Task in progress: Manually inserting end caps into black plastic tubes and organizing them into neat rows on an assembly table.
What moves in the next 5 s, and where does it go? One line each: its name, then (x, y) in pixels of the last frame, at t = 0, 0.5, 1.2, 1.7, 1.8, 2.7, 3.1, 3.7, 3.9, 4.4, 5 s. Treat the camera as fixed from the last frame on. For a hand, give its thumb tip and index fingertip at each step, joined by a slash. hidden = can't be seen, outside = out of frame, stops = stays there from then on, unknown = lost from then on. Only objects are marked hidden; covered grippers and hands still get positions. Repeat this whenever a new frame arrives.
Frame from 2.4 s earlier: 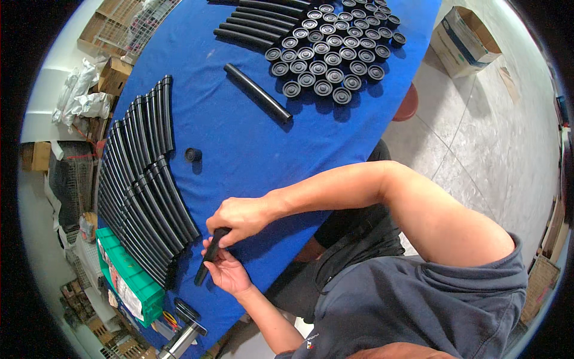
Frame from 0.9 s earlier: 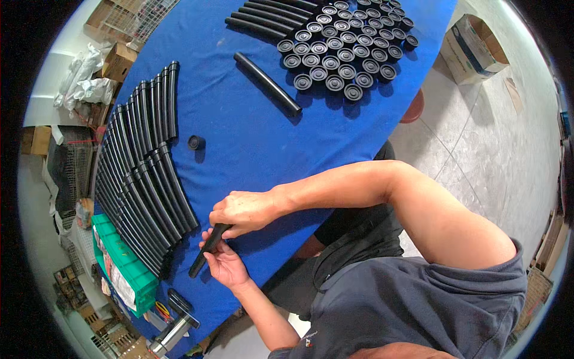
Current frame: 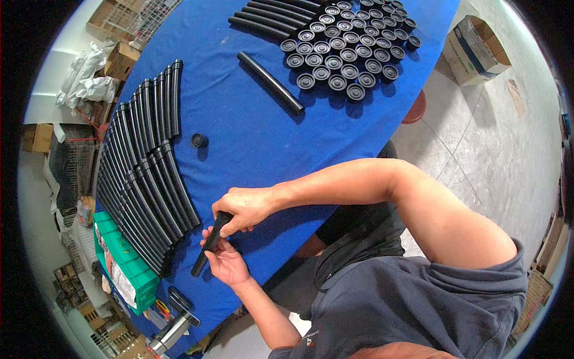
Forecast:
black plastic tube: (209, 245) (209, 245) (208, 245) (208, 246) (208, 246) (209, 245) (209, 245) (210, 246) (212, 244) (217, 230) (211, 204)
black round end cap: (224, 216) (223, 220) (225, 218) (225, 221) (225, 220) (225, 220) (224, 217) (226, 219) (227, 215) (227, 180) (198, 169)
left hand: (204, 255)/(201, 241) (202, 255)/(201, 241) (203, 255)/(202, 242) (202, 254)/(204, 239) (203, 255)/(205, 239) (203, 254)/(203, 240) (203, 254)/(204, 239) (205, 255)/(204, 241) (208, 252)/(205, 238) (206, 275)/(208, 257) (230, 224)/(214, 217)
right hand: (227, 235)/(227, 224) (225, 236)/(222, 221) (226, 238)/(226, 221) (225, 239)/(222, 221) (226, 238)/(224, 221) (226, 236)/(222, 219) (224, 236)/(226, 219) (227, 237)/(224, 220) (226, 231)/(218, 216) (224, 205)/(216, 195) (213, 190)/(207, 169)

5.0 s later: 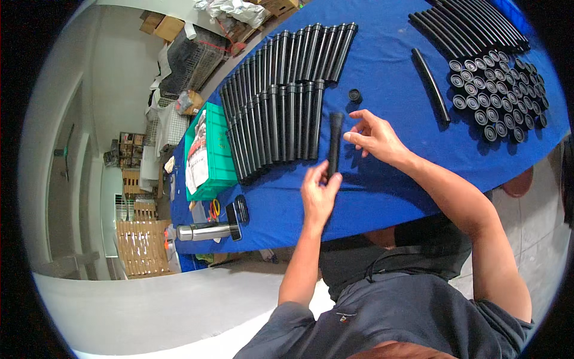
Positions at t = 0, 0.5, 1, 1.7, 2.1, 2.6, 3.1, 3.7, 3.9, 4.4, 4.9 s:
black plastic tube: (334, 151) (327, 111) (325, 111) (326, 121) stops
black round end cap: (336, 118) (329, 84) stops
black plastic tube: (432, 84) (432, 84) (432, 84) (432, 84) (435, 87) (382, 82) (307, 199) (313, 193) stops
black round end cap: (355, 95) (355, 95) (355, 95) (355, 95) (355, 95) (355, 95) (355, 95) (355, 95) (355, 95) (338, 116) (356, 142)
left hand: (338, 176)/(327, 163) (329, 126)/(320, 120) (329, 126)/(317, 115) (391, 75)/(388, 64) (440, 82)/(434, 77) (384, 91)/(377, 61) (311, 200)/(312, 182) (332, 153)/(323, 136) (354, 107)/(347, 85) (342, 116)/(337, 103) (353, 146)/(348, 129)
right hand: (347, 139)/(348, 122) (346, 139)/(347, 125) (344, 140)/(346, 127) (358, 145)/(356, 139) (352, 144)/(358, 146) (356, 146)/(357, 140) (360, 142)/(362, 140) (360, 143)/(362, 139) (359, 142)/(361, 139) (357, 132)/(359, 127) (357, 117)/(356, 114)

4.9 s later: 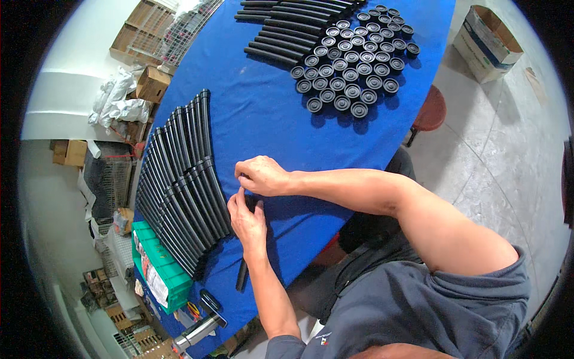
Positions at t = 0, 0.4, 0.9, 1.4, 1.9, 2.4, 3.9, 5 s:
black plastic tube: (247, 258) (247, 259) (252, 264) (270, 260) (267, 259) (255, 263) (237, 279) (255, 254)
left hand: (255, 203)/(242, 191) (253, 253)/(238, 246) (258, 267)/(249, 257) (276, 269)/(263, 262) (275, 269)/(262, 262) (245, 275)/(252, 265) (245, 277)/(235, 269) (263, 258)/(249, 257)
right hand: (242, 178)/(240, 175) (276, 245)/(279, 242) (276, 252)/(253, 249) (285, 259)/(264, 264) (284, 258)/(260, 263) (276, 256)/(251, 257) (273, 263)/(246, 255) (271, 254)/(247, 257)

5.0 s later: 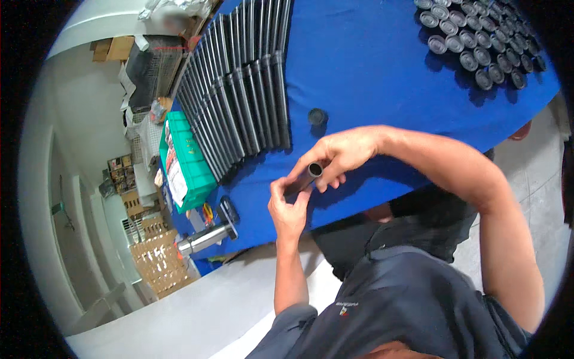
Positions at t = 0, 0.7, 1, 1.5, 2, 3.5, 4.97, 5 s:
black plastic tube: (301, 181) (308, 194) (315, 205) (303, 189) (284, 186) (280, 180) (285, 177) (285, 177)
black round end cap: (317, 117) (317, 117) (317, 117) (317, 117) hidden (311, 149) stops
left hand: (306, 186)/(291, 179) (314, 204)/(305, 189) (322, 211)/(308, 198) (303, 204)/(291, 193) (292, 181)/(292, 168) (297, 166)/(288, 160) (270, 191)/(268, 181) (270, 191)/(268, 180)
right hand: (322, 189)/(292, 182) (328, 199)/(302, 196) (337, 204)/(311, 206) (325, 197)/(302, 185) (311, 145)/(297, 127) (317, 156)/(306, 142) (308, 169)/(303, 156) (307, 167)/(302, 155)

